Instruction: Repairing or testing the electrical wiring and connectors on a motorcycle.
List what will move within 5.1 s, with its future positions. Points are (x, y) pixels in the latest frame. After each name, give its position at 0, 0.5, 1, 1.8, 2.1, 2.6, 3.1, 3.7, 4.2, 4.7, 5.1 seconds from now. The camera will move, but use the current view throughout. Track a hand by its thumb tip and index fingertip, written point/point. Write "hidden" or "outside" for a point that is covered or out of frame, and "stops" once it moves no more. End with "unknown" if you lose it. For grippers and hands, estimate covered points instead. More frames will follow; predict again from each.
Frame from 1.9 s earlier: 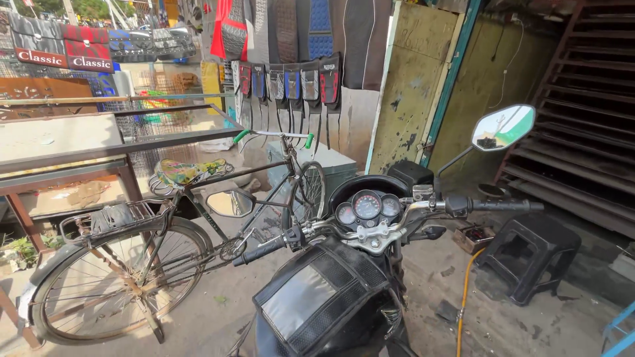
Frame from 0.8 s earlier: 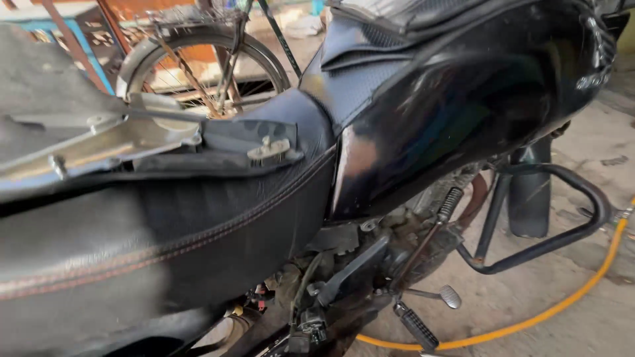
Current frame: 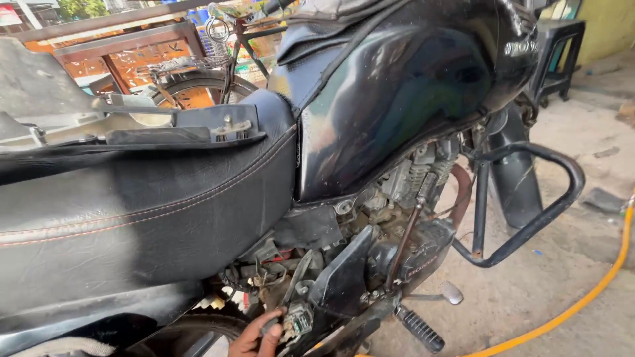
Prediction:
grey starter relay with fuse holder: (299, 319) (296, 330) (291, 324) (295, 327) (295, 321) (300, 311) (302, 310) (302, 308) (303, 307) (303, 306) (285, 318)
red connector plug on black cable: hidden (275, 339) (274, 334) (280, 315) (279, 313) (282, 308) (285, 307) (286, 305) (285, 307) (285, 302) (295, 299)
left hand: (279, 325)/(278, 312) (263, 343)/(276, 330) (258, 346)/(262, 326) (287, 326)/(284, 326) (282, 320)/(282, 318) (291, 316)/(282, 311) (292, 313)/(283, 304) (284, 312)/(282, 308) (283, 316)/(279, 302) (288, 314)/(281, 309) (295, 330)/(269, 303)

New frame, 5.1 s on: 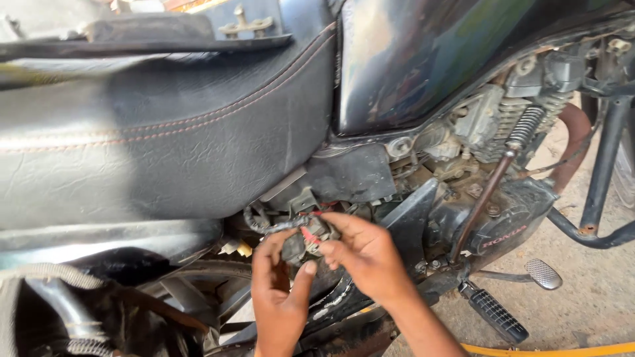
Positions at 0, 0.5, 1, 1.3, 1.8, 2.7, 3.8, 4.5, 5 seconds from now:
grey starter relay with fuse holder: (300, 248) (307, 256) (303, 261) (297, 259) (300, 259) (292, 261) (302, 256) (310, 255) (314, 258)
red connector plug on black cable: (314, 231) (316, 245) (316, 247) (312, 249) (314, 252) (303, 254) (299, 253) (301, 257) (303, 259)
left hand: (309, 261)/(283, 231) (314, 267)/(301, 242) (308, 265)/(304, 245) (299, 252)/(303, 244) (301, 249)/(307, 244) (287, 248)/(296, 243) (273, 265)/(273, 251) (301, 271)/(289, 259) (307, 273)/(291, 263)
right hand: (323, 247)/(316, 218) (325, 226)/(309, 228) (321, 222)/(305, 238) (316, 229)/(306, 230) (318, 232)/(302, 239) (306, 263)/(294, 236) (312, 274)/(299, 235) (316, 272)/(300, 230) (323, 278)/(302, 238)

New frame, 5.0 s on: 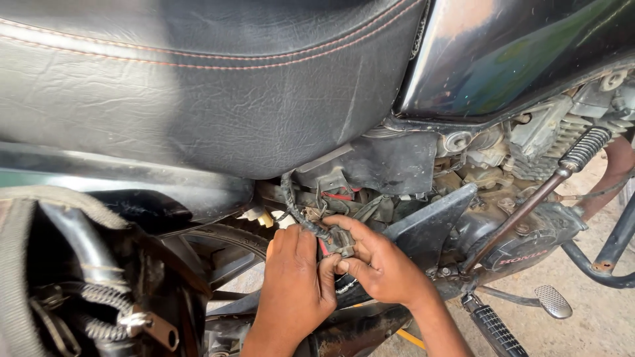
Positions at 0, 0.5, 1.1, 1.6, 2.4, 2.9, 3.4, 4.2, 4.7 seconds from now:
grey starter relay with fuse holder: (339, 242) (338, 246) (329, 243) (322, 243) (347, 243) (354, 242) (357, 239) (347, 243) (347, 252)
red connector plug on black cable: (328, 241) (330, 242) (338, 232) (341, 230) (338, 235) (331, 231) (335, 229) (330, 229) (315, 229)
left hand: (332, 257)/(317, 243) (332, 261)/(317, 243) (329, 256)/(319, 229) (288, 235)/(305, 225) (350, 242)/(347, 234) (340, 232)/(342, 225) (342, 228)/(343, 219) (331, 215)/(338, 204) (296, 262)/(274, 240)
right hand: (344, 264)/(328, 219) (343, 275)/(324, 223) (344, 256)/(327, 217) (347, 253)/(327, 216) (339, 258)/(332, 218) (344, 260)/(337, 217) (348, 256)/(340, 214) (340, 262)/(335, 221) (342, 272)/(338, 234)

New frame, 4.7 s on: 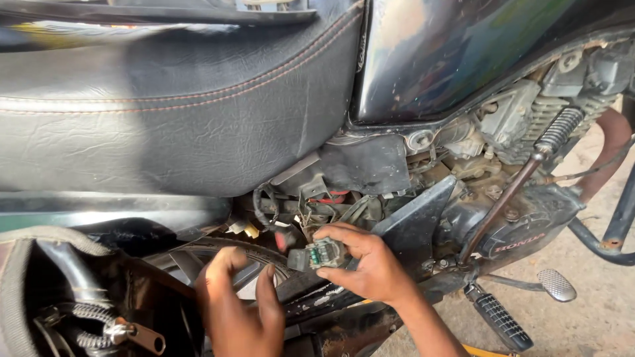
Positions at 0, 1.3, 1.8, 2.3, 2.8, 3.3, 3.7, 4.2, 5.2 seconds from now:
green blade fuse: (316, 255) (306, 259) (318, 275) (333, 297) (324, 284) (328, 294) (334, 306) (337, 313) (301, 263)
left hand: (270, 269)/(247, 250) (308, 264)/(305, 273) (240, 248)/(251, 255) (325, 307)/(328, 308) (316, 294)/(323, 308) (322, 304)/(325, 305) (315, 313)/(322, 303) (314, 316)/(320, 312) (298, 270)/(304, 280)

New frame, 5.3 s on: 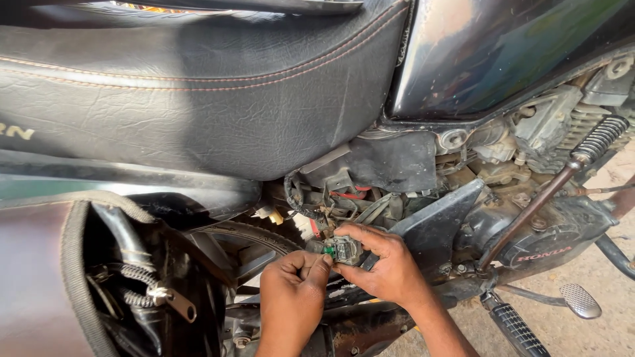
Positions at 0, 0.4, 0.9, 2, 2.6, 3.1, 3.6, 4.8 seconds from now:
grey starter relay with fuse holder: (344, 250) (342, 251) (346, 247) (351, 243) (359, 242) (361, 238) (361, 232) (361, 233)
red connector plug on black cable: (319, 225) (319, 225) (319, 225) (326, 220) (340, 239) (341, 238) (341, 232) (344, 234)
green blade fuse: (328, 251) (330, 249) (339, 249) (343, 245) hidden hidden hidden hidden
left hand: (327, 257)/(331, 268) (328, 257)/(329, 272) (337, 265)/(330, 233) (327, 241)/(312, 218) (337, 235)/(342, 238) (353, 250)/(347, 226) (350, 241)/(339, 224) (338, 232)/(350, 218)
right hand: (338, 268)/(337, 230) (338, 270)/(336, 230) (348, 264)/(339, 228) (354, 267)/(346, 223) (357, 266)/(348, 225) (354, 259)/(347, 221) (357, 252)/(349, 216) (356, 226)/(355, 218)

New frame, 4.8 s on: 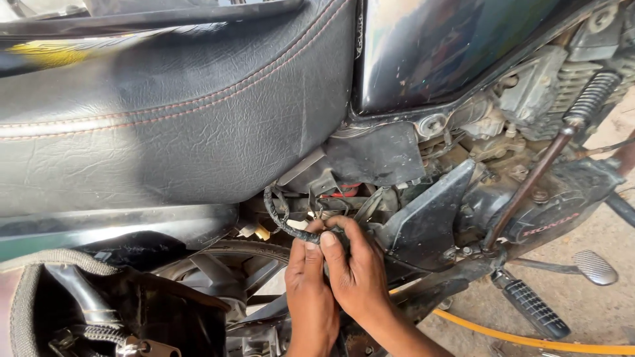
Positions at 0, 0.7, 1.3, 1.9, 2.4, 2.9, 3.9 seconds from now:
red connector plug on black cable: (322, 239) (316, 246) (313, 234) (319, 244) (311, 246) (309, 245) (322, 263)
left hand: (312, 241)/(325, 223) (311, 252)/(310, 227) (316, 241)/(312, 241) (320, 244)/(314, 231) (318, 248)/(312, 236) (311, 248)/(302, 233) (288, 242)/(311, 233)
right hand: (326, 234)/(327, 225) (332, 259)/(316, 225) (322, 261)/(322, 220) (327, 265)/(323, 221) (324, 262)/(317, 225) (322, 263)/(315, 222) (364, 265)/(349, 216)

